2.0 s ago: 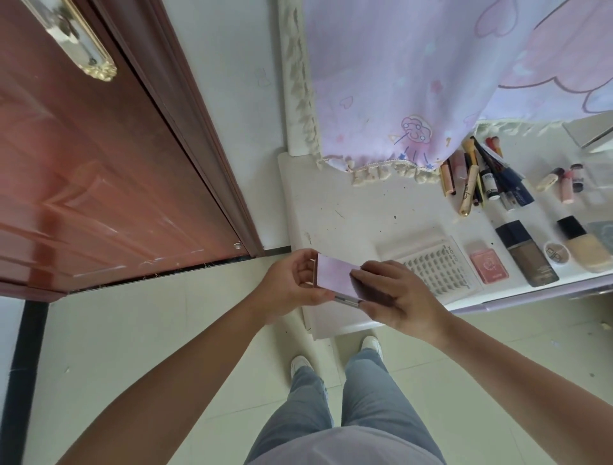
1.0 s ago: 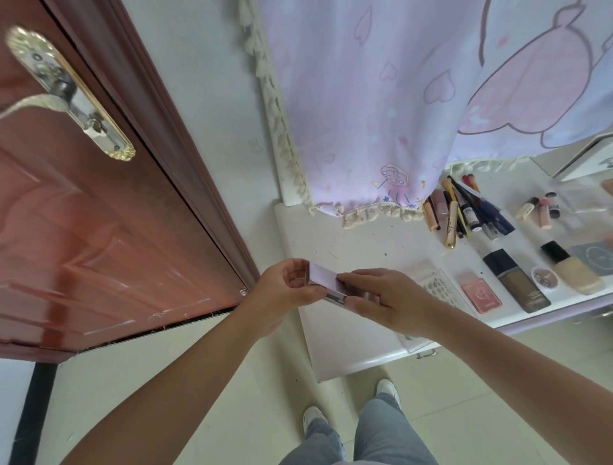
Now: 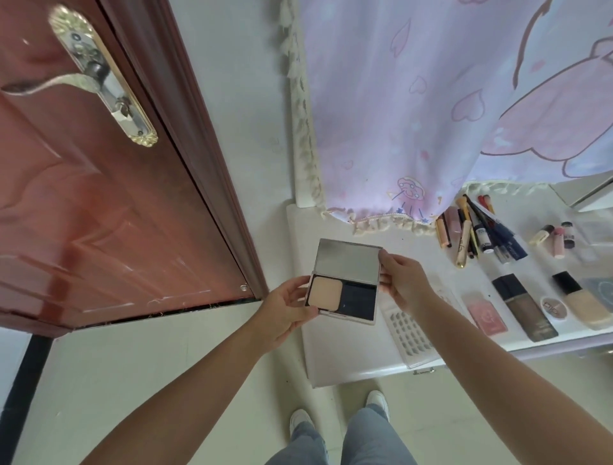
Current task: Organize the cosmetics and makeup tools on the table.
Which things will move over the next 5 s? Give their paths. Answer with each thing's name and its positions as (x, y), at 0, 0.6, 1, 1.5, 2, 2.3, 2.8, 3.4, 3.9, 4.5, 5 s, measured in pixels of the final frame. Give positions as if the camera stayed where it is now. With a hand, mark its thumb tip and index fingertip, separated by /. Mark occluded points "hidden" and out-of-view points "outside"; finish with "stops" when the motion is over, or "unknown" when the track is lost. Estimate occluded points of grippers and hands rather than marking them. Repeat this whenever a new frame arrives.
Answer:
rectangular mirrored powder compact: (344, 284) (340, 331) (338, 331) (340, 332) (341, 333) (346, 333) stops
clear false eyelash case: (414, 331) (414, 331) (414, 331) (414, 331) (414, 331) (414, 331) (414, 331) (449, 300) (475, 282) (470, 296) (451, 286)
left hand: (314, 314)/(316, 281) (328, 363)/(315, 329) (330, 365)/(314, 339) (331, 362)/(316, 335) (331, 362)/(316, 331) (318, 328)/(308, 308) (366, 312)/(367, 300) (430, 336)/(407, 276) (438, 308)/(409, 255) (405, 291)/(398, 263) (389, 295)/(383, 266)
right hand: (378, 254)/(368, 264) (366, 297)/(363, 311) (358, 292)/(360, 307) (365, 306)/(362, 307) (366, 307)/(360, 302) (381, 311)/(372, 298) (443, 363)/(408, 303) (439, 336)/(408, 280) (453, 319)/(415, 267) (471, 287)/(422, 272) (478, 245)/(462, 240)

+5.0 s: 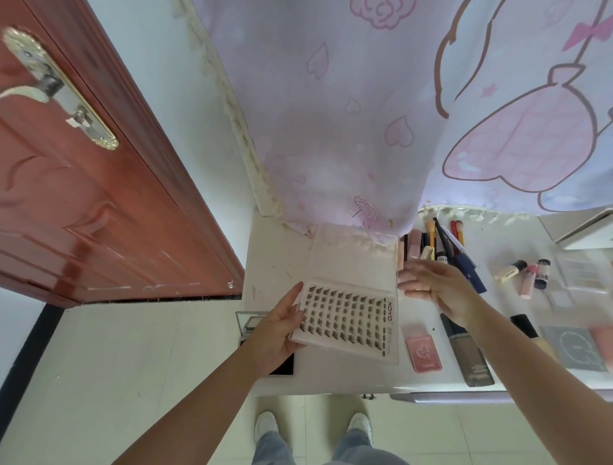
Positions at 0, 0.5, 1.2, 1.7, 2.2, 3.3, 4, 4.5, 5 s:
clear false eyelash case: (347, 317) (357, 362) (347, 359) (346, 361) (352, 360) (363, 375) stops
small pink blush compact: (423, 353) (423, 353) (423, 353) (423, 353) (415, 350) (441, 251) (548, 174) (576, 144) (581, 112)
left hand: (304, 316)/(309, 285) (336, 405)/(313, 332) (320, 384)/(309, 358) (325, 376)/(313, 354) (349, 366)/(332, 332) (411, 273)/(407, 222) (537, 211)/(524, 127) (516, 108)/(477, 126) (426, 171)/(459, 94)
right hand: (409, 275)/(399, 267) (388, 311)/(384, 303) (377, 308)/(372, 304) (397, 314)/(396, 298) (405, 356)/(419, 318) (441, 284)/(437, 241) (495, 195)/(484, 175) (512, 209)/(514, 164) (550, 175)/(529, 116)

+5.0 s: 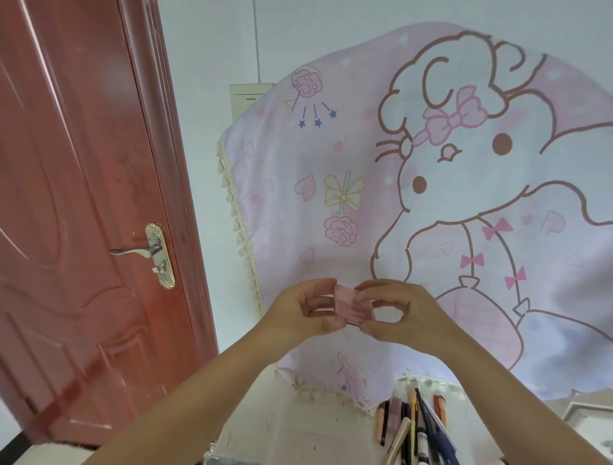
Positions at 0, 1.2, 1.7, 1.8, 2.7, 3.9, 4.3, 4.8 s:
small pink blush compact: (352, 305) (385, 443) outside outside stops
brown rectangular foundation bottle: outside outside outside outside outside (297, 440) outside outside
dark navy square bottle cap: outside outside outside outside (419, 451) (403, 452) outside outside
left hand: (335, 327)/(341, 290) outside/(370, 428) outside outside outside/(378, 461) outside/(281, 443) outside/(324, 464) outside
right hand: (362, 332)/(344, 304) (395, 384)/(393, 411) outside outside (401, 458)/(406, 428) outside/(385, 452) outside/(366, 460) outside

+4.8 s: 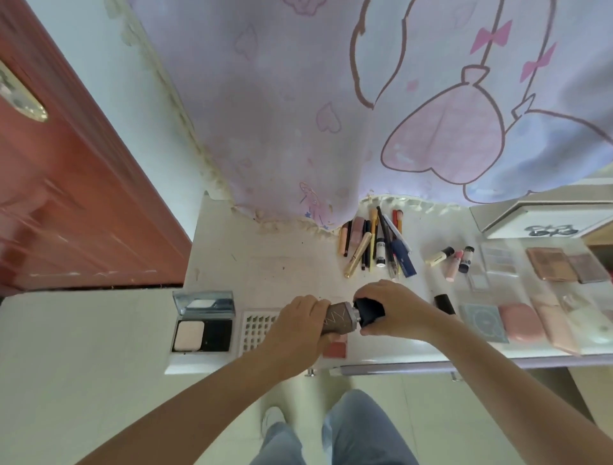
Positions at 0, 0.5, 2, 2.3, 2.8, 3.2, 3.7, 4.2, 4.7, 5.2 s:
brown rectangular foundation bottle: (336, 318) (367, 327) (368, 333) hidden hidden hidden (365, 340) stops
dark navy square bottle cap: (369, 311) (378, 309) (357, 304) stops
round concealer pot: (423, 331) (423, 331) (426, 323) (436, 278) (514, 210) (537, 219) (474, 229) (437, 291) (420, 344) (407, 343)
round clear lid with lettering: (423, 330) (423, 330) (427, 320) (442, 276) (530, 208) (560, 218) (518, 223) (478, 285) (430, 329) (413, 318)
left hand: (341, 322)/(332, 296) (395, 372)/(372, 351) (386, 337)/(364, 324) (416, 287)/(400, 269) (530, 196)/(483, 207) (518, 210)/(517, 210) (444, 202)/(466, 221) (414, 270)/(437, 276) (405, 342)/(419, 338) (403, 362)/(405, 355)
right hand: (355, 326)/(350, 302) (384, 322)/(368, 309) (415, 334)/(402, 313) (422, 272)/(417, 271) (472, 185)/(490, 232) (490, 192)/(558, 233) (485, 214)/(473, 213) (456, 290)/(446, 276) (429, 337)/(407, 327) (416, 320)/(392, 306)

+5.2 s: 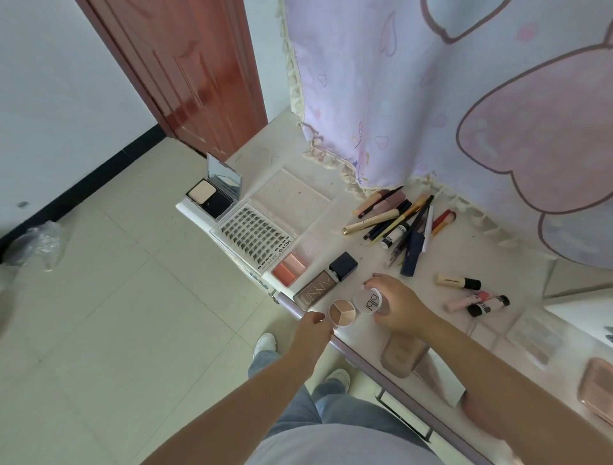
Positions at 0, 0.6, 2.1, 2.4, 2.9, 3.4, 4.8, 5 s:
beige foundation bottle with black cap: (403, 353) (411, 350) (476, 261) (464, 266) (437, 274) (420, 273) (400, 323) (397, 327)
left hand: (327, 325)/(333, 322) (396, 352)/(382, 332) (449, 274)/(445, 233) (454, 281)/(449, 231) (432, 290)/(419, 247) (419, 292)/(408, 251) (377, 333)/(375, 300) (335, 346)/(344, 319)
right hand: (375, 310)/(364, 284) (424, 323)/(399, 308) (503, 229)/(507, 265) (495, 268)/(473, 237) (459, 253)/(456, 245) (444, 272)/(435, 252) (408, 320)/(393, 301) (406, 323)/(388, 305)

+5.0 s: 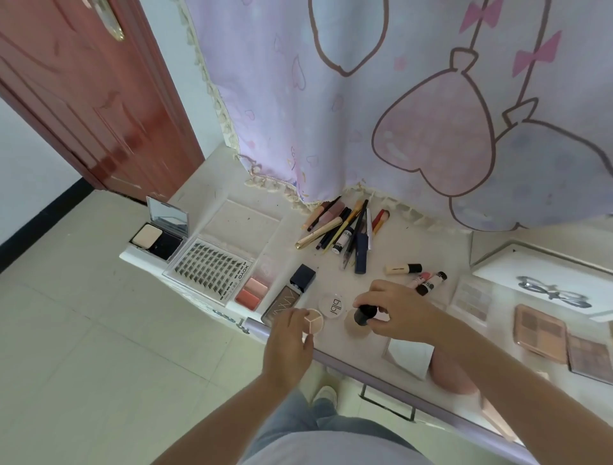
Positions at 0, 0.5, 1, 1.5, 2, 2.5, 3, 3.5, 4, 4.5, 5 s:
square silver makeup palette: (410, 357) (410, 357) (410, 357) (407, 351) (506, 327) (538, 302) (558, 298) (575, 287) (533, 292) (499, 287) (395, 358)
left hand: (310, 355)/(312, 327) (283, 336)/(287, 313) (290, 376)/(301, 348) (358, 370)/(358, 345) (500, 373)/(495, 313) (536, 342)/(521, 283) (561, 340)/(536, 283) (587, 325)/(543, 281) (563, 317)/(507, 286) (465, 317)/(463, 275) (374, 380)/(364, 363)
right hand: (366, 313)/(348, 302) (359, 313)/(341, 300) (395, 341)/(390, 307) (410, 370)/(400, 341) (550, 378)/(499, 326) (584, 339)/(514, 286) outside/(533, 279) outside/(537, 270) (573, 318)/(500, 293) (530, 268)/(508, 284) (421, 330)/(419, 345)

